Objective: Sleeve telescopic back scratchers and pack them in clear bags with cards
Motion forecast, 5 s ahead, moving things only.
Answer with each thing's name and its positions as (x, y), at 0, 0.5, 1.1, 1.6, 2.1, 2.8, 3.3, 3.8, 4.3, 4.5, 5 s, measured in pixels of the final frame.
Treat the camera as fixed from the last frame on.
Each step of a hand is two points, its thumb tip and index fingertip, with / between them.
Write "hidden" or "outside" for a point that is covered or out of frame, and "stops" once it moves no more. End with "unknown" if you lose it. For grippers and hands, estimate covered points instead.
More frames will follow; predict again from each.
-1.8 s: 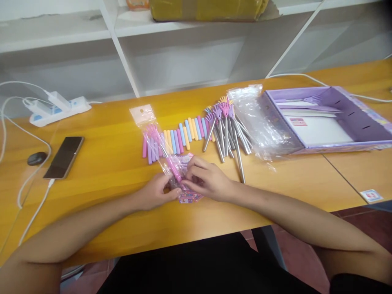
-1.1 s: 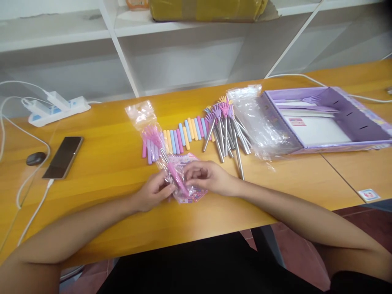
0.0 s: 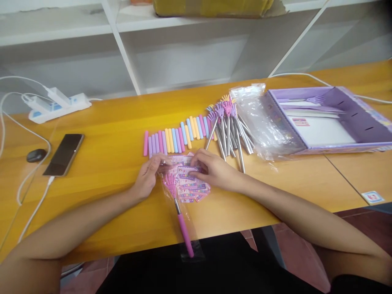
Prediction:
bagged pink back scratcher: (178, 207) (179, 209) (186, 208) (186, 209) (187, 209) (188, 208) (190, 207) stops
small pink printed card: (187, 166) (190, 161) (187, 159) (191, 154) (187, 155) (183, 157) (187, 157) (186, 162) (188, 158) stops
left hand: (157, 157)/(170, 166) (158, 156)/(173, 168) (183, 169)/(189, 171) (182, 167)/(185, 172) (184, 169)/(183, 175) (183, 169)/(188, 172) (181, 174)/(182, 147) (180, 171)/(188, 156) (180, 172)/(187, 152) (180, 172)/(188, 153) (180, 173)/(185, 150)
right hand: (190, 173)/(193, 168) (199, 160)/(202, 161) (196, 162)/(197, 161) (199, 154)/(200, 151) (197, 155)/(197, 155) (197, 162)/(194, 164) (196, 154)/(195, 156) (195, 157)/(192, 160) (199, 153)/(194, 155) (199, 155)/(194, 156) (200, 157)/(197, 159)

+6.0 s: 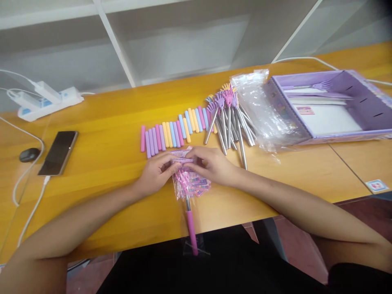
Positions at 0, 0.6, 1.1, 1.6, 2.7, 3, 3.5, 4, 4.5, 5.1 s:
bagged pink back scratcher: (188, 205) (185, 200) (244, 108) hidden hidden hidden hidden hidden hidden hidden
small pink printed card: (182, 160) (179, 160) (289, 32) hidden hidden hidden hidden hidden hidden hidden
pink handle sleeve: (143, 139) (143, 139) (143, 139) (143, 139) (143, 139) (143, 139) (138, 140) (126, 138) (123, 122) (148, 108)
pink-claw telescopic back scratcher: (229, 117) (229, 117) (229, 117) (229, 117) (229, 117) (229, 117) (229, 117) (232, 117) (231, 109) hidden
left hand: (180, 164)/(181, 166) (178, 173)/(176, 161) (167, 158)/(173, 153) (168, 161)/(174, 157) (169, 161)/(174, 161) (145, 130)/(136, 134) (147, 138)/(135, 136) (140, 133)/(130, 134) (134, 117)/(121, 124) (156, 107)/(149, 115)
right hand: (184, 166)/(187, 164) (185, 181)/(188, 176) (234, 121)/(229, 124) (300, 116)/(291, 121) (293, 92)/(300, 99) (241, 89)/(252, 98) (217, 92)/(229, 95) (216, 90)/(230, 90) (220, 100)/(223, 93) (239, 58)/(229, 54)

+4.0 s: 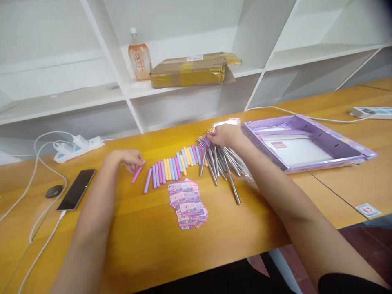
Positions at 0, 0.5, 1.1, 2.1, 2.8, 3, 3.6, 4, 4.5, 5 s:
pink handle sleeve: (137, 173) (137, 161) (155, 152) (147, 134) (146, 141) (149, 142) (157, 148) (161, 147) (151, 147) (128, 133)
pink-claw telescopic back scratcher: (215, 155) (214, 150) (207, 144) (186, 121) (176, 131) (166, 138) (170, 147) (174, 146) (165, 146) (168, 147)
left hand: (149, 169)/(141, 169) (145, 158)/(136, 163) (161, 152)/(156, 156) (153, 134)/(158, 129) (154, 139)/(157, 136) (156, 141)/(160, 137) (166, 148)/(165, 143) (169, 147)/(171, 143) (160, 148)/(165, 141) (168, 150)/(167, 151)
right hand: (206, 135)/(216, 134) (210, 141)/(212, 135) (208, 125)/(205, 120) (222, 99)/(224, 103) (215, 102)/(219, 117) (206, 108)/(210, 122) (195, 131)/(197, 145) (198, 132)/(197, 146) (181, 142)/(178, 136) (185, 142)/(180, 146)

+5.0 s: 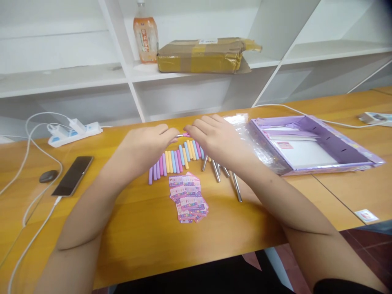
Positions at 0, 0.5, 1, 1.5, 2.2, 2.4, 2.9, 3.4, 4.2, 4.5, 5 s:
pink handle sleeve: (131, 119) (110, 105) (101, 109) (95, 110) (161, 129) (165, 133) (165, 134) (150, 125) (91, 112) (88, 111) (111, 114)
pink-claw telescopic back scratcher: (181, 136) (188, 97) (192, 96) (193, 95) (179, 126) (176, 133) (177, 133) (178, 121) (195, 95) (197, 93) (197, 97)
left hand: (173, 141)/(171, 142) (117, 102)/(118, 109) (113, 107)/(108, 114) (111, 108)/(95, 121) (149, 132)/(152, 137) (157, 135)/(158, 141) (156, 136)/(158, 141) (143, 131)/(149, 131) (97, 117)/(88, 122) (96, 115)/(86, 120) (107, 116)/(111, 122)
right hand: (192, 134)/(185, 137) (256, 88)/(249, 93) (276, 87)/(267, 86) (287, 86)/(273, 85) (207, 123)/(196, 126) (199, 133)/(191, 137) (185, 131)/(191, 136) (208, 114)/(202, 119) (287, 80)/(274, 80) (294, 76)/(279, 85) (275, 83)/(263, 87)

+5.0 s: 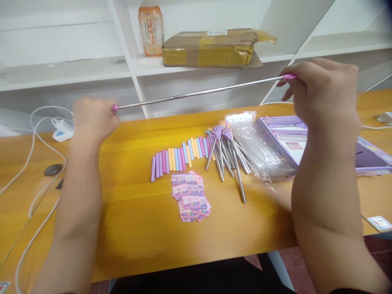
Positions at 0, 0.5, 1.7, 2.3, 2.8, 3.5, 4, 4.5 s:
pink handle sleeve: (113, 109) hidden (150, 143) (148, 123) (85, 105) (107, 108) (171, 136) (162, 128)
pink-claw telescopic back scratcher: (203, 92) (226, 90) (183, 140) (184, 121) (209, 83) (208, 91) (185, 134) (178, 126)
left hand: (109, 111)/(114, 117) (114, 122)/(119, 125) (157, 145)/(160, 150) (145, 124)/(142, 131) (90, 103)/(85, 116) (105, 106)/(106, 115) (165, 136)/(164, 143) (156, 131)/(157, 138)
right hand: (291, 78)/(276, 82) (331, 67)/(306, 68) (207, 138)/(200, 146) (227, 115)/(215, 122) (336, 66)/(312, 69) (298, 84)/(291, 71) (203, 130)/(200, 132) (227, 123)/(228, 124)

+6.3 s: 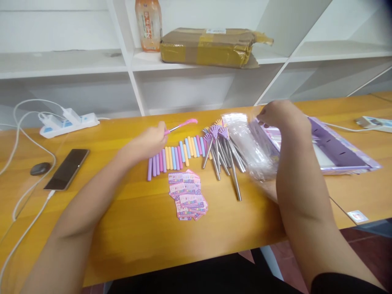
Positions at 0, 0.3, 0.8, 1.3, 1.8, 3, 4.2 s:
pink handle sleeve: (165, 132) (175, 139) (181, 138) (188, 138) (185, 142) hidden (213, 129)
pink-claw telescopic back scratcher: (179, 127) (193, 121) (213, 122) (198, 115) (196, 117) (233, 109) (193, 121)
clear plastic bag: hidden (254, 91) (226, 156) (175, 128) (179, 133) (170, 113) (117, 95)
left hand: (164, 136)/(164, 137) (182, 144)/(184, 147) (214, 165)/(212, 155) (197, 139)/(199, 139) (199, 142)/(201, 141) (143, 83)/(163, 93) (177, 109)/(174, 106)

